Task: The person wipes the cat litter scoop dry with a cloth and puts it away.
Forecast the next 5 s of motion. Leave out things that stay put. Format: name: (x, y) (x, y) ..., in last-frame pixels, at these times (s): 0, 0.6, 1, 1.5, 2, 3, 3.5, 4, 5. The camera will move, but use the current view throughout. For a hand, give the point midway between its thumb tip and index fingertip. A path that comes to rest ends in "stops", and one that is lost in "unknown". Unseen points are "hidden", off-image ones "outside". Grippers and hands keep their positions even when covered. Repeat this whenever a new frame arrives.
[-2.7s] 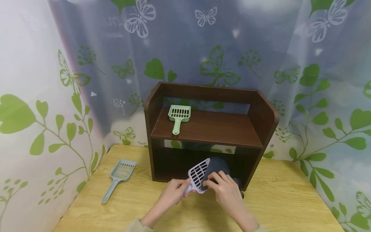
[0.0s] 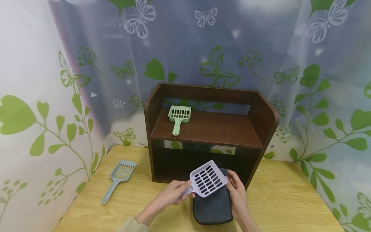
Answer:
lavender litter scoop: (203, 182) (200, 191) (201, 194) (202, 196) (201, 189) (202, 184) (200, 173) (197, 170) (200, 167)
dark gray cloth: (213, 203) (223, 187) (224, 191) (215, 181) (223, 190) (220, 193) (213, 192) (216, 184) (204, 196)
left hand: (193, 184) (188, 189) (189, 190) (189, 191) (191, 185) (189, 185) (190, 178) (191, 179) (195, 174)
right hand: (222, 170) (218, 165) (208, 170) (196, 176) (210, 169) (222, 164) (223, 163) (230, 162) (211, 175)

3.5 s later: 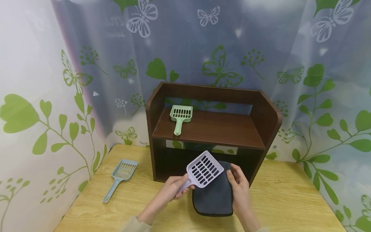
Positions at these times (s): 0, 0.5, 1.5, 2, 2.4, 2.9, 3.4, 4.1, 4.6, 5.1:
lavender litter scoop: (201, 173) (199, 170) (202, 167) (203, 169) (204, 173) (204, 173) (204, 165) (214, 136) (213, 120) (210, 119)
dark gray cloth: (214, 192) (218, 184) (206, 196) (210, 193) (217, 188) (219, 189) (218, 190) (218, 191) (218, 193) (218, 195)
left hand: (191, 178) (192, 179) (197, 174) (196, 176) (197, 180) (196, 180) (195, 171) (203, 143) (208, 127) (209, 123)
right hand: (225, 164) (231, 162) (213, 175) (220, 167) (226, 163) (229, 163) (229, 165) (228, 166) stops

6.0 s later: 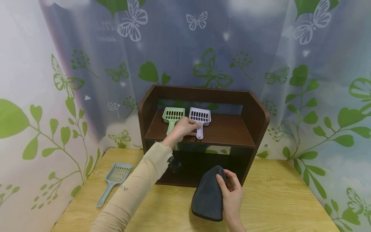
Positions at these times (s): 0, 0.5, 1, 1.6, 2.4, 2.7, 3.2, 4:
left hand: (201, 127) (201, 126) (199, 124) (183, 113) (118, 137) (110, 155) (108, 178) (118, 182)

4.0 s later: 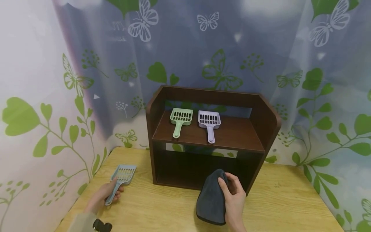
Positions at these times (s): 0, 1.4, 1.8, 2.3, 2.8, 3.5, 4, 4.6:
light blue litter scoop: (121, 179) (130, 183) (142, 187) (159, 187) (178, 185) (192, 186) (192, 185) (200, 184)
dark gray cloth: (212, 198) (211, 200) (211, 199) (214, 198) (219, 190) (214, 180) (219, 175) (225, 177)
left hand: (124, 181) (128, 186) (137, 190) (153, 189) (172, 186) (188, 185) (192, 183) (196, 182)
right hand: (219, 172) (219, 173) (218, 173) (221, 171) (224, 166) (201, 173) (194, 176) (206, 169)

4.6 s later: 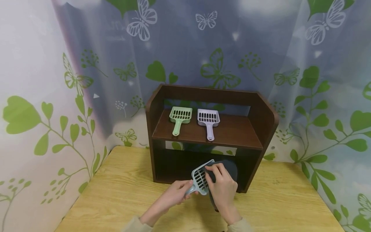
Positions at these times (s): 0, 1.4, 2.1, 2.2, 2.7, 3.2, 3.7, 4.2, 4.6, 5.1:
dark gray cloth: (224, 174) (216, 171) (216, 194) (217, 193) (217, 191) (217, 194) (218, 195) (221, 194) (216, 196) (216, 195)
left hand: (195, 179) (188, 179) (185, 179) (187, 179) (195, 182) (193, 184) (188, 179) (192, 178) (194, 178) (195, 187)
right hand: (205, 167) (199, 183) (214, 170) (212, 172) (209, 174) (209, 168) (214, 174) (227, 170) (229, 167) (223, 161)

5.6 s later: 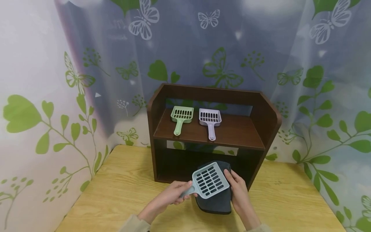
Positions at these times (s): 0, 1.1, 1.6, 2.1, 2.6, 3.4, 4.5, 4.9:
light blue litter scoop: (206, 182) (202, 194) (205, 199) (204, 197) (204, 188) (202, 171) (204, 173) (208, 181)
dark gray cloth: (216, 196) (225, 189) (206, 183) (214, 182) (227, 192) (216, 187) (215, 193) (218, 194)
left hand: (194, 184) (191, 191) (191, 195) (191, 193) (191, 187) (195, 177) (198, 180) (199, 184)
right hand: (222, 165) (213, 169) (197, 179) (208, 176) (224, 166) (224, 162) (224, 168) (226, 164)

